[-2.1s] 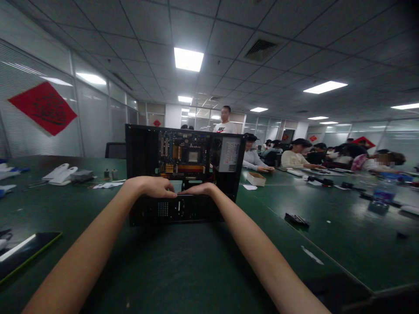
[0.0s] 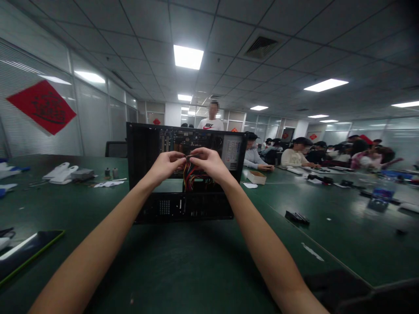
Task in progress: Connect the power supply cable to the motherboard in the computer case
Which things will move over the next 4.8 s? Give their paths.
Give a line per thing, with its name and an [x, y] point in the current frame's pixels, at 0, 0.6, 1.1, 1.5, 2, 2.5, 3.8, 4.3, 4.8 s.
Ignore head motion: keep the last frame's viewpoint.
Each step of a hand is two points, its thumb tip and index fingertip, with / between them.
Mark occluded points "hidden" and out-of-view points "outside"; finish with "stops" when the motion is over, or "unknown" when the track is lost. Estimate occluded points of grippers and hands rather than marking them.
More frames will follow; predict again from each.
multicolored power supply cable: [189, 174] [193, 173] [192, 173] [192, 177] [192, 181] stops
left hand: [190, 160]/[187, 158] [189, 165]/[191, 155] [187, 165]/[190, 161] [186, 167]/[189, 164] [184, 174]/[187, 176] [185, 177]/[190, 179] stops
right hand: [188, 160]/[190, 154] [191, 158]/[192, 155] [191, 157]/[192, 154] [195, 167]/[185, 162] [203, 178]/[199, 177] [202, 181]/[198, 180] [200, 182]/[197, 181] [195, 176]/[190, 175] [194, 177]/[190, 176]

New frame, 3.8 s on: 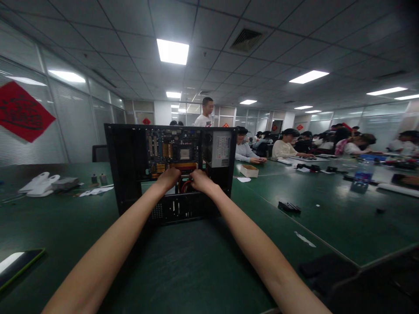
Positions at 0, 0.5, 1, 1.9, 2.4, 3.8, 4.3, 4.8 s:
left hand: [177, 178]/[179, 179] [179, 177]/[182, 179] [179, 178]/[182, 179] [180, 178]/[182, 180] [180, 177]/[182, 180] [179, 178]/[180, 181] [179, 178]/[180, 181] [184, 187]/[180, 195]
right hand: [194, 182]/[190, 181] [187, 176]/[183, 176] stops

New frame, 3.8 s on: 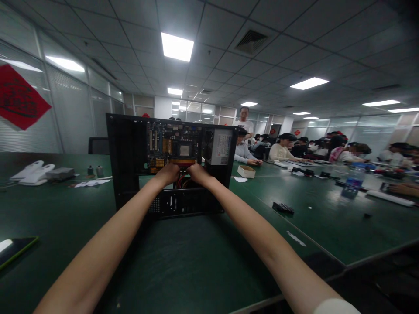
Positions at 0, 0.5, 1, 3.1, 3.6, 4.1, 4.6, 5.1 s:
black computer case: [173, 166] [173, 166] [173, 168] [160, 177] [160, 177] [168, 173] [178, 169] [182, 165]
multicolored power supply cable: [183, 178] [182, 179] [201, 180] stops
left hand: [177, 174]/[179, 177] [178, 174]/[178, 177] [183, 183]/[178, 191] unknown

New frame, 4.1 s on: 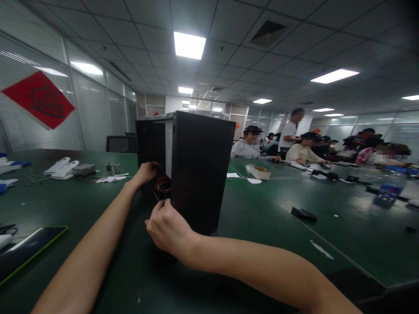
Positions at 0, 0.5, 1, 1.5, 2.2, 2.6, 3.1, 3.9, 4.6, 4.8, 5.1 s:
black computer case: [183, 172] [193, 167] [197, 163] stops
multicolored power supply cable: [163, 186] [163, 186] [163, 186] [163, 186] [208, 178] [204, 179] [208, 172] [214, 167] [210, 164] [207, 164] [206, 163]
left hand: [158, 172]/[163, 171] [182, 176]/[173, 183] [184, 192]/[184, 191] [182, 194]/[184, 192] [183, 195]/[183, 194] [184, 194]/[184, 193] [196, 185]/[197, 176] [206, 165]/[196, 168] [199, 158]/[203, 140] [196, 157]/[199, 141] [193, 157]/[198, 140]
right hand: [145, 226]/[153, 213] [209, 194]/[217, 195] [226, 189]/[232, 191] [226, 190]/[233, 192] [202, 199]/[202, 198] [199, 198]/[201, 194] [200, 152]/[203, 161] [203, 151]/[211, 163] [200, 157]/[198, 156] [195, 153]/[192, 154] [199, 141]/[204, 157]

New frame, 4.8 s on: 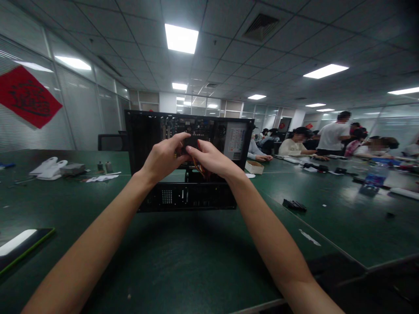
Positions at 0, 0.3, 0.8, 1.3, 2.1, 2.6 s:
multicolored power supply cable: [198, 160] [198, 160] [197, 160] [192, 166] [194, 173] [192, 173]
left hand: [186, 153]/[188, 136] [183, 153]/[188, 135] [185, 149]/[186, 139] [184, 155]/[187, 150] [189, 168]/[193, 167] [188, 169]/[192, 172]
right hand: [185, 149]/[182, 151] [188, 137]/[194, 153] [187, 134]/[189, 153] [193, 154]/[187, 149] [204, 171]/[202, 170] [201, 173]/[201, 172]

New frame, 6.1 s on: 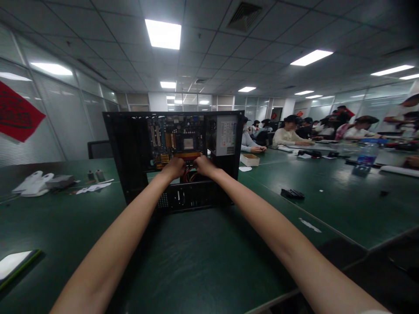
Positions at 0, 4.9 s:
black computer case: [175, 161] [184, 162]
multicolored power supply cable: [189, 173] [202, 175]
left hand: [183, 168]/[184, 171] [183, 187]/[170, 191]

